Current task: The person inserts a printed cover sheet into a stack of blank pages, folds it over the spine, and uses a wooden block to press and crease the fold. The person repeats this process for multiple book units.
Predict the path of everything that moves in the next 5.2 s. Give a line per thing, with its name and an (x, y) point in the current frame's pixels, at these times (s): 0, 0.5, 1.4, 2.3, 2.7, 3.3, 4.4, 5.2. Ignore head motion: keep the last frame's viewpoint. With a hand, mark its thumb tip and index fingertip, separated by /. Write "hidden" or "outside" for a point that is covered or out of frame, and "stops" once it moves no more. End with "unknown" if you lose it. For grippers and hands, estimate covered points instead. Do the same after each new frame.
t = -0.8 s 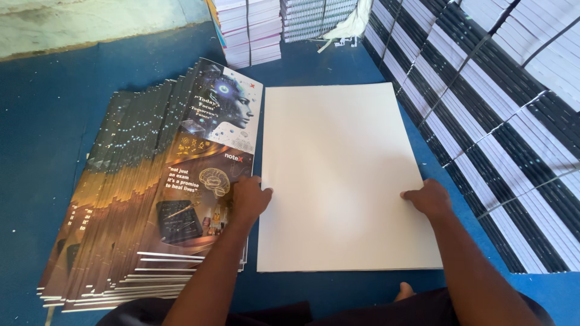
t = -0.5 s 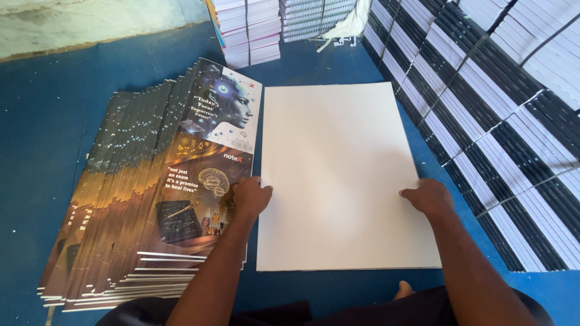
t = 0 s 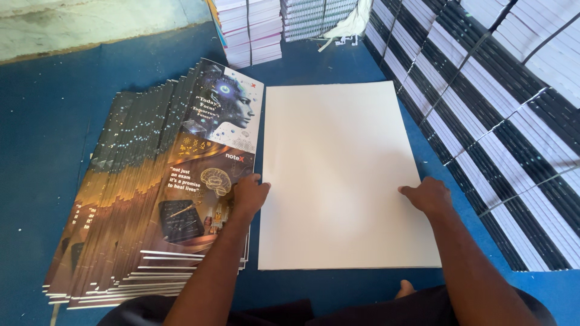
bunch of blank sheets with printed cover: (340, 170) (341, 170) (342, 169) (346, 159) (350, 155) (344, 173) (337, 175) (342, 178)
left hand: (269, 183)/(258, 176) (268, 186)/(259, 181) (263, 182)/(257, 176) (267, 183)/(263, 176) (268, 182)/(261, 178) (273, 192)/(273, 194) (270, 193)/(273, 191) (268, 191)/(265, 179)
right hand: (400, 190)/(422, 189) (409, 184)/(432, 177) (417, 171)/(422, 165) (417, 178)/(417, 170) (420, 176)/(417, 172) (417, 179)/(418, 176) (413, 205)/(429, 202) (424, 179)/(425, 177)

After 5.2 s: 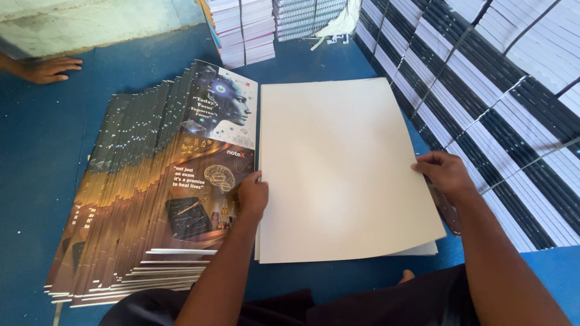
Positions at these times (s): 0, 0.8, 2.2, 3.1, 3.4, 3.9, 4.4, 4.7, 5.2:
bunch of blank sheets with printed cover: (337, 168) (335, 167) (325, 152) (321, 159) (318, 163) stops
left hand: (266, 183)/(263, 172) (276, 183)/(272, 166) (294, 155)/(295, 162) (292, 164)/(274, 168) (290, 169)/(274, 170) (277, 172)/(272, 167) (273, 169)/(271, 164) (274, 171)/(271, 164) (292, 171)/(288, 169)
right hand: (415, 165)/(416, 164) (383, 150)/(389, 148) (300, 172)/(298, 166) (322, 152)/(337, 127) (316, 156)/(332, 131) (313, 160)/(328, 133) stops

